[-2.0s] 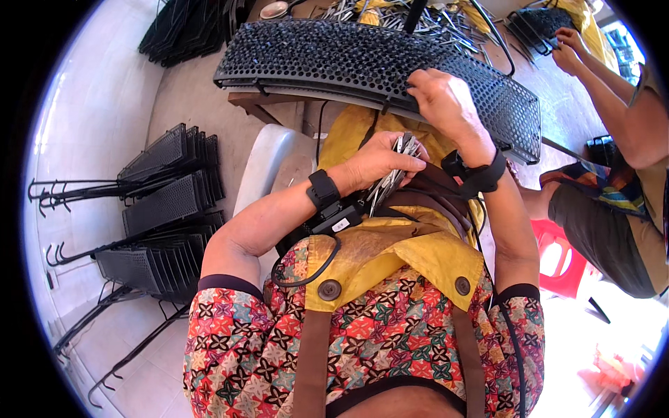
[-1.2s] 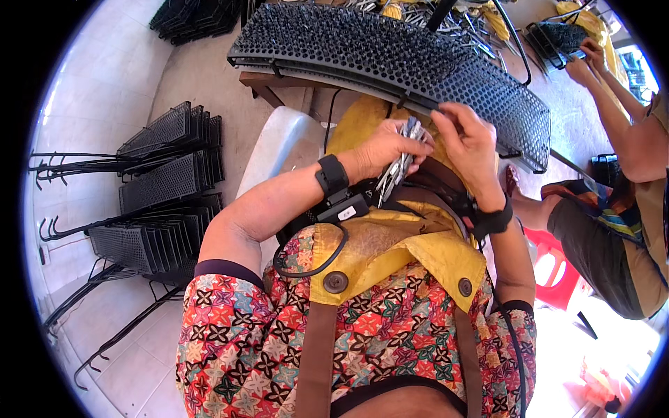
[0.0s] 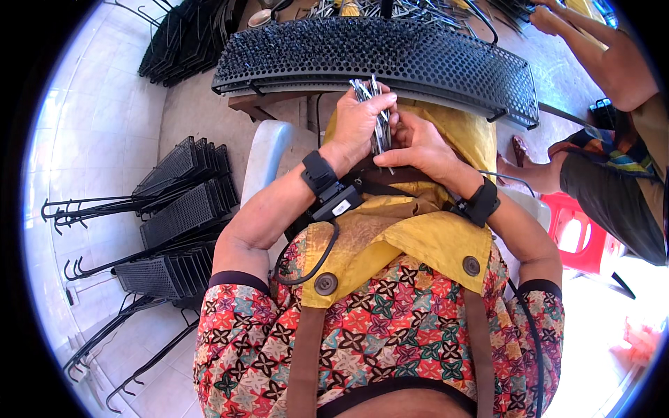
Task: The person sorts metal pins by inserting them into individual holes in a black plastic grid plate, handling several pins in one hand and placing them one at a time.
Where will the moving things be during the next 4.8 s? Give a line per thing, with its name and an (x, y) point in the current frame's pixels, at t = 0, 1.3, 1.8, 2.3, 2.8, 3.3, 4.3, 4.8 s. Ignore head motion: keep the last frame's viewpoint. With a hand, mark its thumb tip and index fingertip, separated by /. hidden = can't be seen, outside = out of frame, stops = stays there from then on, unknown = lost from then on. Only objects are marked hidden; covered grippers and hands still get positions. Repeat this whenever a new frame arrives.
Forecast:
bundle of metal pins: (375, 117) (413, 98) (407, 101) (414, 109) (380, 107) (382, 129) (384, 116) (391, 120)
black perforated grid plate rack: (378, 57) (378, 57) (378, 57) (379, 65) (368, 66) (363, 61) (364, 52) (364, 52)
single metal pin: hidden hidden hidden hidden hidden hidden (434, 75) (431, 34)
left hand: (392, 97)/(386, 90) (439, 97)/(416, 69) (428, 97)/(422, 84) (432, 108)/(425, 102) (398, 104)/(393, 101) (397, 133)/(397, 117) (402, 110)/(397, 101) (409, 120)/(408, 114)
right hand: (381, 156)/(383, 128) (443, 91)/(422, 82) (457, 103)/(456, 98) (526, 109)/(526, 124) (503, 123)/(507, 136) (513, 126)/(525, 114) (456, 59)/(453, 60) (442, 24)/(443, 22)

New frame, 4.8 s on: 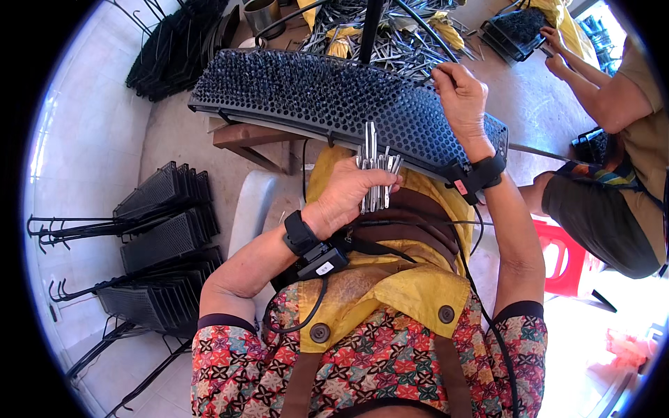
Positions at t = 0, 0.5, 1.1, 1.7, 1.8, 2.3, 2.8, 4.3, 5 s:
single metal pin: hidden hidden (399, 156) (435, 76) (433, 79) (426, 83) (411, 72) hidden hidden
single metal pin: hidden hidden (401, 174) (397, 180) (397, 180) (402, 179) (398, 181) (414, 69) hidden
right hand: (436, 72)/(437, 69) (420, 77)/(423, 76) (411, 149)/(415, 146) (446, 60)/(453, 60) (443, 60)/(450, 61) (432, 66)/(438, 64) (417, 69)/(423, 66) (422, 65)/(429, 66) (406, 69)/(413, 68)

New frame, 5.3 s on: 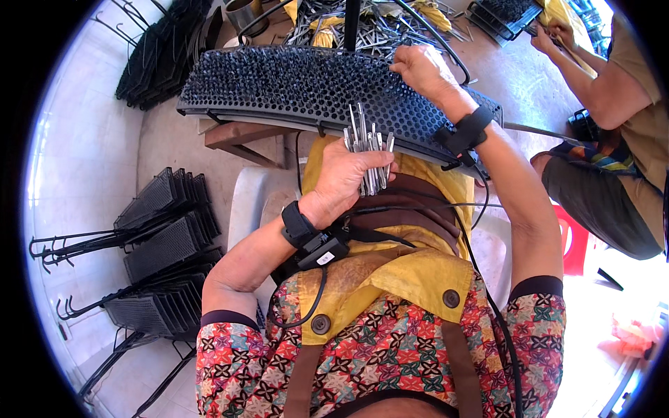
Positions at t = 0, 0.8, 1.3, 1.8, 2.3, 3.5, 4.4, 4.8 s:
single metal pin: hidden hidden hidden (395, 120) (385, 68) hidden hidden hidden
left hand: (390, 154)/(385, 145) (393, 165)/(387, 157) (395, 166)/(388, 160) (395, 173)/(390, 162) (389, 164)/(386, 153) (377, 159)/(376, 153) (379, 151)/(375, 143) (379, 143)/(376, 138)
right hand: (389, 65)/(397, 62) (423, 71)/(425, 75) (388, 70)/(398, 69) (409, 95)/(409, 100) (390, 62)/(393, 61) (429, 75)/(432, 74) (381, 72)/(388, 72) (387, 120)/(388, 117)

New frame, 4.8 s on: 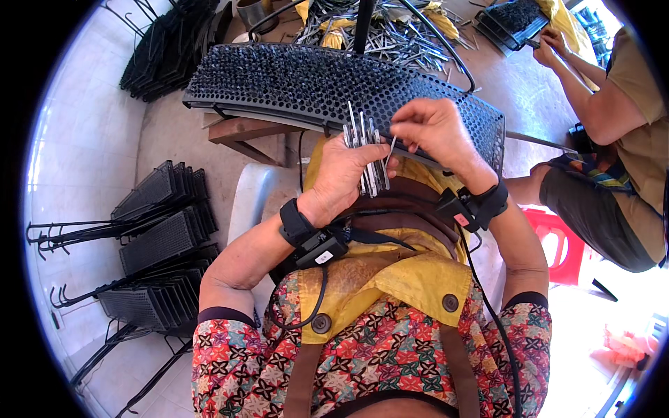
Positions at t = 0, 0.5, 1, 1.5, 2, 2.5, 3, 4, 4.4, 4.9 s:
bundle of metal pins: (367, 157) (373, 163) (386, 173) (376, 168) (371, 164) (371, 164) (372, 167) (370, 164) (375, 165) (376, 168)
single metal pin: (391, 149) (388, 71) hidden hidden hidden hidden hidden hidden hidden hidden
single metal pin: hidden hidden (391, 143) (418, 75) hidden hidden hidden hidden hidden hidden
single metal pin: hidden hidden hidden hidden (393, 150) (432, 86) (415, 72) hidden hidden hidden
single metal pin: hidden hidden hidden hidden hidden hidden hidden hidden (399, 151) (445, 73)
left hand: (387, 146)/(384, 140) (393, 152)/(391, 152) (407, 172)/(404, 168) (392, 160)/(395, 152) (393, 156)/(389, 146) (387, 154)/(388, 149) (391, 156)/(387, 152) (387, 151)/(386, 147) (397, 153)/(395, 144) (394, 157)/(391, 150)
right hand: (396, 124)/(397, 121) (394, 68)/(398, 65) (396, 122)/(396, 122) (433, 62)/(436, 65) (402, 89)/(413, 93) (444, 71)/(446, 69) (420, 70)/(423, 68) (453, 74)/(451, 71) (407, 138)/(404, 136) (456, 61)/(458, 56)

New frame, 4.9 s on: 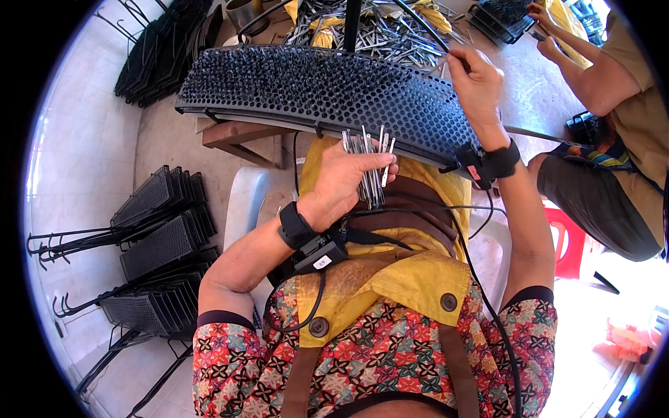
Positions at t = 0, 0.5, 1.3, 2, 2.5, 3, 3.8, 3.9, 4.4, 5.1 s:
bundle of metal pins: (370, 167) (368, 167) (364, 164) (368, 165) (365, 164) (365, 164) (363, 166) (361, 170) (381, 212) (358, 169)
single metal pin: (437, 68) (416, 67) hidden hidden hidden hidden hidden hidden hidden hidden
single metal pin: (388, 163) (387, 162) (384, 159) (394, 156) (420, 72) (412, 70) hidden hidden hidden hidden
single metal pin: hidden hidden hidden hidden hidden hidden (386, 158) (392, 146) (421, 71) (398, 70)
left hand: (388, 156)/(384, 148) (387, 156)/(383, 148) (385, 153)/(379, 144) (388, 152)/(389, 145) (382, 148)/(378, 145) (381, 147)/(378, 145) (382, 150)/(382, 147) (380, 156)/(380, 154) (398, 214)/(399, 211) (376, 161)/(376, 159)
right hand: (448, 55)/(449, 51) (425, 64)/(423, 64) (405, 91)/(401, 82) (407, 133)/(406, 127) (432, 63)/(433, 61) (418, 69)/(419, 70) (395, 139)/(395, 138) (403, 127)/(403, 125) (433, 71)/(435, 67) (405, 69)/(404, 66)

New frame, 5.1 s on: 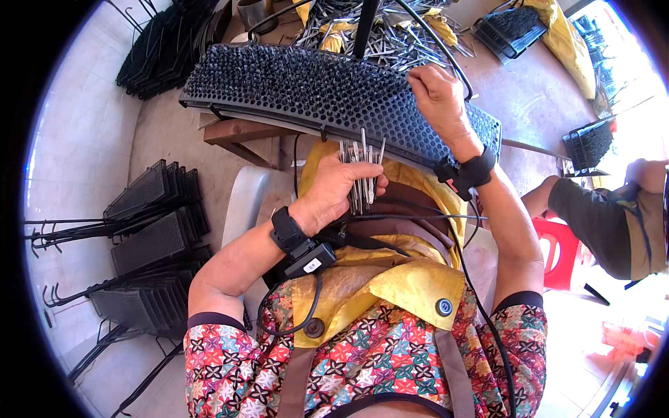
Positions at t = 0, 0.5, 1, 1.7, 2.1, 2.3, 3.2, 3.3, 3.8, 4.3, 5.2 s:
single metal pin: (382, 153) (387, 158) (410, 73) hidden hidden hidden hidden hidden hidden hidden hidden
single metal pin: hidden hidden hidden (377, 170) (377, 166) (381, 169) (396, 86) hidden hidden hidden hidden
single metal pin: hidden hidden hidden hidden hidden hidden (369, 142) (369, 142) (412, 114) (412, 89) hidden
single metal pin: hidden hidden hidden hidden hidden hidden hidden hidden hidden (378, 161) (398, 129)
left hand: (379, 167)/(378, 166) (383, 164)/(384, 159) (376, 163)/(374, 155) (377, 162)/(373, 155) (376, 160)/(373, 153) (381, 162)/(378, 154) (381, 163)/(384, 155) (383, 163)/(385, 155) (386, 170)/(388, 167) (378, 167)/(376, 159) (375, 159)/(374, 154)
right hand: (412, 78)/(412, 76) (392, 140)/(391, 135) (420, 74)/(425, 69) (414, 78)/(417, 76) (391, 130)/(392, 121) (392, 141)/(394, 134) (404, 87)/(404, 84) (401, 96)/(401, 89) (426, 101)/(424, 100) (423, 77)/(428, 76) (413, 111)/(414, 108)

